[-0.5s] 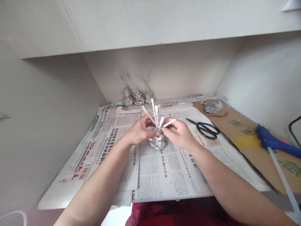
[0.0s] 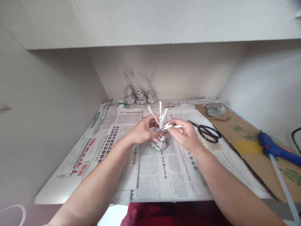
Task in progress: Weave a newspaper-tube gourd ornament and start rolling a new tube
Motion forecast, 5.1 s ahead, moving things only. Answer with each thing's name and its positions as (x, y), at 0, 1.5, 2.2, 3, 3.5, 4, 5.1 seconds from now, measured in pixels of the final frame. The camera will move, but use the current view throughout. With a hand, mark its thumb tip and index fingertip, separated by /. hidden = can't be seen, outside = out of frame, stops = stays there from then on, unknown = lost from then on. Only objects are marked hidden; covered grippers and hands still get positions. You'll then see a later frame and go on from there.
left hand: (164, 136)/(163, 123) (164, 136)/(164, 125) (167, 138)/(160, 127) (167, 138)/(160, 131) stops
right hand: (167, 127)/(165, 128) (169, 130)/(166, 127) (168, 127)/(167, 125) (167, 126)/(169, 126) (167, 126)/(168, 126) (171, 122)/(173, 121) (170, 126)/(169, 131)

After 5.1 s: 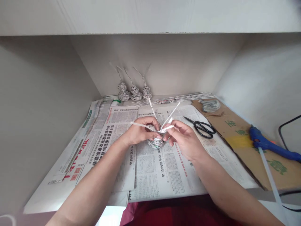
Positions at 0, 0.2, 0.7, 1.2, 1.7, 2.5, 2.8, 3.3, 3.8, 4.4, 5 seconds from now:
left hand: (163, 138)/(158, 131) (163, 137)/(158, 131) (163, 138)/(158, 131) (162, 138)/(157, 129) (161, 138)/(156, 125) (162, 138)/(157, 127) (163, 138)/(156, 129) (162, 135)/(156, 130) (162, 136)/(156, 131) (164, 137)/(158, 134) (164, 136)/(159, 133)
right hand: (167, 125)/(165, 130) (162, 127)/(165, 131) (163, 130)/(162, 130) (165, 130)/(160, 131) (165, 132)/(159, 133) (166, 129)/(159, 129) (165, 130)/(159, 133) (166, 131)/(164, 133) (166, 131)/(161, 132) (167, 134)/(165, 141) (167, 130)/(166, 132)

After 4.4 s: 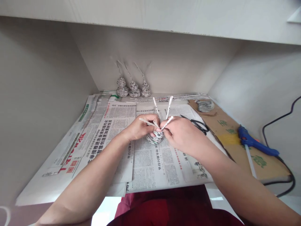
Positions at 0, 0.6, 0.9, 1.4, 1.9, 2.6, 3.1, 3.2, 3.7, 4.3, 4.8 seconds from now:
unfinished woven newspaper gourd with protruding tubes: (155, 135) (156, 135) (155, 135) (156, 134) (156, 134) (155, 135) (154, 135) (155, 135) (156, 136) (158, 131) (160, 128)
left hand: (163, 132)/(158, 129) (163, 131)/(158, 128) (164, 130)/(158, 128) (163, 127)/(157, 125) (163, 127)/(157, 125) (163, 126)/(157, 124) (163, 126)/(157, 124) (163, 126)/(158, 124) stops
right hand: (166, 129)/(164, 136) (165, 126)/(164, 128) (162, 126)/(162, 126) (167, 125)/(162, 126) (166, 125)/(162, 128) (164, 128)/(160, 130) (164, 128)/(161, 132) (164, 129)/(161, 132) (168, 126)/(162, 128) (167, 127)/(167, 127) (167, 126)/(167, 127)

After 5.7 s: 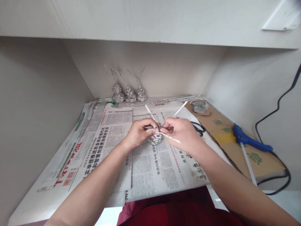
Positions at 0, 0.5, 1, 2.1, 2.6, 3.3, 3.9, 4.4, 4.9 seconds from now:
right hand: (164, 130)/(164, 133) (162, 129)/(162, 130) (164, 129)/(158, 130) (162, 134)/(160, 134) (164, 131)/(164, 137) (164, 129)/(160, 134) (163, 129)/(161, 133) (163, 133)/(162, 135) (159, 134)/(161, 135)

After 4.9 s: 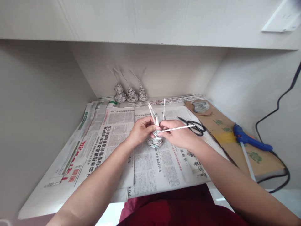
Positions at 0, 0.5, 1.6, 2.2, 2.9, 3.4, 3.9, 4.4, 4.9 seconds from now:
right hand: (160, 133)/(162, 134) (159, 125)/(158, 120) (165, 128)/(159, 128) (163, 128)/(159, 128) (162, 130)/(158, 127) (164, 129)/(162, 130) (162, 134)/(162, 139) (161, 130)/(161, 137) (160, 129)/(162, 140)

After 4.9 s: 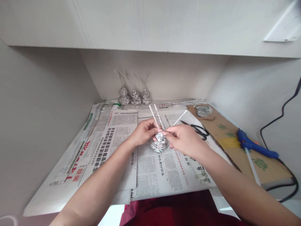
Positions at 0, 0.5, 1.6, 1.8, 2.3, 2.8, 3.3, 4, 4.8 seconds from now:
right hand: (164, 132)/(165, 143) (165, 133)/(164, 135) (167, 135)/(167, 139) (169, 137)/(164, 138) (164, 135)/(162, 139) (164, 133)/(163, 136) (162, 135)/(161, 136) (164, 130)/(162, 135) (165, 132)/(166, 129)

